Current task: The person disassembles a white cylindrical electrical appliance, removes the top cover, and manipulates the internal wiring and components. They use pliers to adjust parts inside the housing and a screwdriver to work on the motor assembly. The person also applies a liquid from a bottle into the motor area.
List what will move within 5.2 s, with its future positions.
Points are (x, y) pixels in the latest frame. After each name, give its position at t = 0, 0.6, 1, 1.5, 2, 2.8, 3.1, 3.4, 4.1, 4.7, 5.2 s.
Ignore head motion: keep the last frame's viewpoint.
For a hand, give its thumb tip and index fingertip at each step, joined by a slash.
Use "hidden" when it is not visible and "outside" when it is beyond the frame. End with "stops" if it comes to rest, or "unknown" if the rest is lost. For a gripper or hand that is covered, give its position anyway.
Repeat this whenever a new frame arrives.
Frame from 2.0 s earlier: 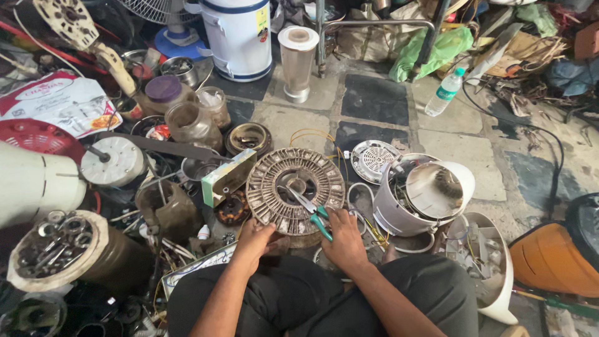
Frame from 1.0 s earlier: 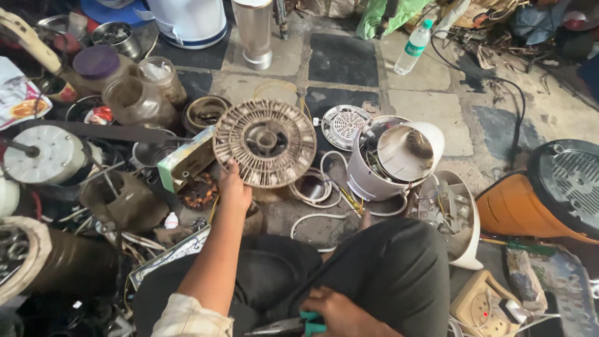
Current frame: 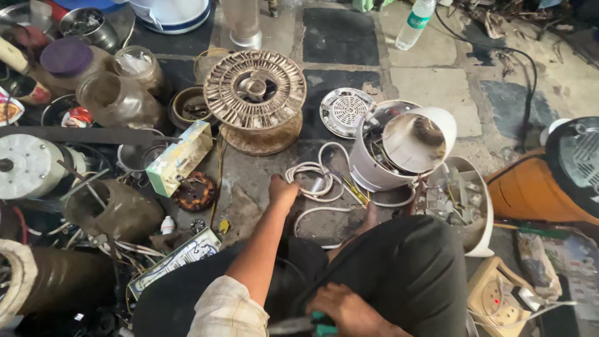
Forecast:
green-handled pliers: (313, 325) (327, 322) stops
white cylindrical appliance housing with motor: (388, 150) (388, 150) (390, 153) (391, 155) (390, 152) (392, 160) (388, 164) (348, 159) (285, 179) (284, 177) (280, 175)
white vented cone-shaped motor cover: (418, 139) (418, 139) (418, 139) (413, 144) (407, 144) (413, 148) (405, 157) (370, 153) (295, 167) (287, 151) (289, 155)
small round steel bowl: (312, 182) (306, 212) (301, 233) stops
coiled white power cord: (314, 184) (309, 205) (300, 233) stops
left hand: (295, 179)/(285, 176) (290, 205)/(269, 199) (325, 171)/(315, 157) (371, 157)/(368, 161) (372, 167)/(362, 158) (347, 154)/(363, 159) (345, 155)/(365, 159) (311, 153)/(332, 149) (247, 181)/(265, 176) (245, 181)/(230, 158) (246, 181)/(230, 157)
right hand: (327, 326)/(311, 311) (432, 186)/(459, 169) (443, 165)/(428, 167) (443, 152)/(422, 158) (440, 149)/(424, 156) (416, 165)/(410, 164) (413, 173)/(405, 171) (384, 163)/(377, 154) (308, 173)/(306, 162) (336, 147)/(339, 132) (307, 159)/(325, 120)

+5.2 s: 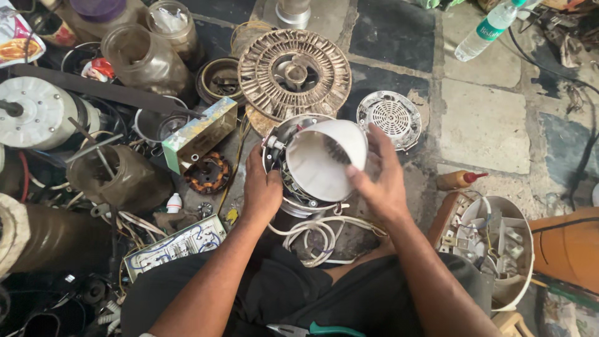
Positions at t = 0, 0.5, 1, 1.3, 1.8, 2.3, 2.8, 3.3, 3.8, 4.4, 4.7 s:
white cylindrical appliance housing with motor: (304, 168) (314, 167) (317, 166) (319, 168) (322, 170) stops
white vented cone-shaped motor cover: (327, 159) (423, 142) (414, 174) (401, 193) (397, 184) stops
left hand: (272, 173)/(260, 143) (274, 171)/(264, 146) (263, 150)/(261, 144) (273, 155)/(254, 137) (282, 166)/(274, 144) (284, 167)/(279, 139) (279, 170)/(270, 141) (277, 174)/(271, 154) (277, 175)/(271, 158) (276, 178)/(269, 171) (276, 178)/(271, 174)
right hand: (350, 172)/(375, 129) (445, 149)/(463, 140) (391, 188)/(433, 151) (385, 202)/(416, 165) (353, 181)/(353, 165) (355, 195)/(352, 168) (356, 194)/(353, 167) (359, 191)/(356, 162) (361, 186)/(358, 156) (361, 182)/(358, 149) (360, 182)/(355, 148)

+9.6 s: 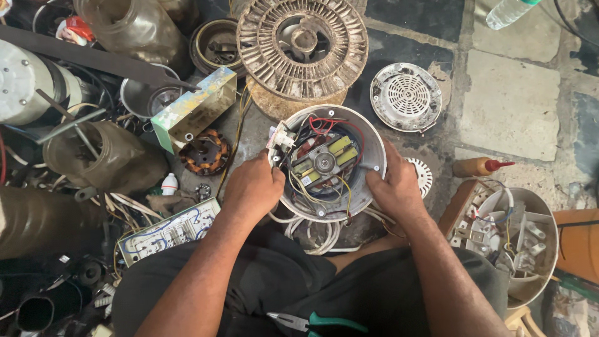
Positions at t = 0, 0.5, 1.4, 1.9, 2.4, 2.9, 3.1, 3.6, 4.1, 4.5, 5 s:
white cylindrical appliance housing with motor: (328, 164) (327, 162) (327, 164) (321, 164) (310, 170) (324, 165) (313, 157) (299, 153) (299, 156) (299, 153) (297, 158)
left hand: (277, 169)/(265, 166) (297, 158)/(289, 146) (329, 184)/(325, 145) (328, 180)/(324, 146) (336, 186)/(323, 137) (289, 143)/(297, 132) (271, 145)/(285, 137) (260, 147)/(272, 141) (255, 148)/(266, 142) (251, 147)/(262, 141) (245, 151)/(256, 148)
right hand: (373, 172)/(375, 135) (372, 173)/(377, 136) (373, 170)/(376, 131) (370, 170)/(372, 131) (411, 145)/(389, 135) (393, 161)/(369, 140) (400, 170)/(386, 135) (368, 182)/(382, 144) (362, 178)/(368, 148) (360, 175)/(369, 146) (349, 188)/(373, 147)

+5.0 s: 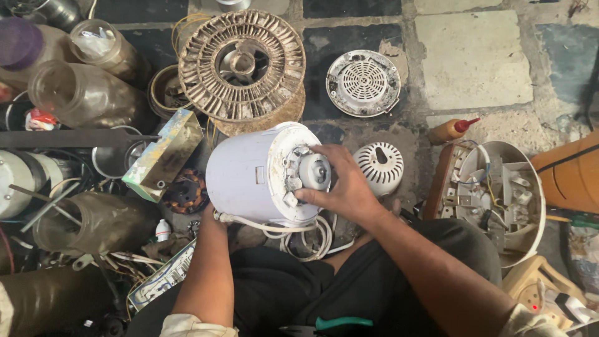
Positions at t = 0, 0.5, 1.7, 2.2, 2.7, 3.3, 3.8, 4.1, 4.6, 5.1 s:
white cylindrical appliance housing with motor: (267, 175) (267, 180) (268, 188) (270, 188) (269, 187) (268, 188) (267, 190) (269, 189) (256, 180) (257, 179)
left hand: (228, 179)/(239, 172) (203, 173)/(226, 169) (219, 175)/(234, 174) (224, 176)/(237, 175) (228, 177)/(243, 175) (227, 177)/(241, 174) (218, 174)/(237, 173) (219, 174)/(238, 172) (200, 167)/(221, 164) (198, 166)/(220, 165)
right hand: (300, 197)/(316, 150) (301, 202)/(317, 160) (306, 209)/(313, 166) (313, 214)/(321, 174) (317, 220)/(330, 183) (315, 224)/(329, 186) (311, 222)/(321, 181) (313, 222)/(324, 182) (290, 202)/(295, 161) (281, 205)/(295, 160)

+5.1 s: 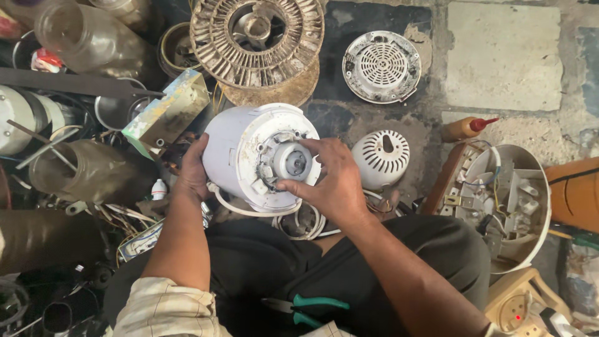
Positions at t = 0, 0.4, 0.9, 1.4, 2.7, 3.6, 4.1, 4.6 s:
left hand: (204, 135)/(227, 136) (203, 134)/(228, 136) (201, 132)/(224, 134) (196, 131)/(221, 135) (195, 128)/(220, 138) (198, 127)/(221, 136) (199, 127)/(219, 134) (206, 141)/(223, 148)
right hand: (280, 189)/(301, 142) (307, 169)/(307, 149) (313, 149)/(315, 145) (296, 171)/(296, 154) (291, 177)/(295, 144) (294, 176)/(299, 141) (297, 172)/(305, 144) (314, 168)/(327, 155)

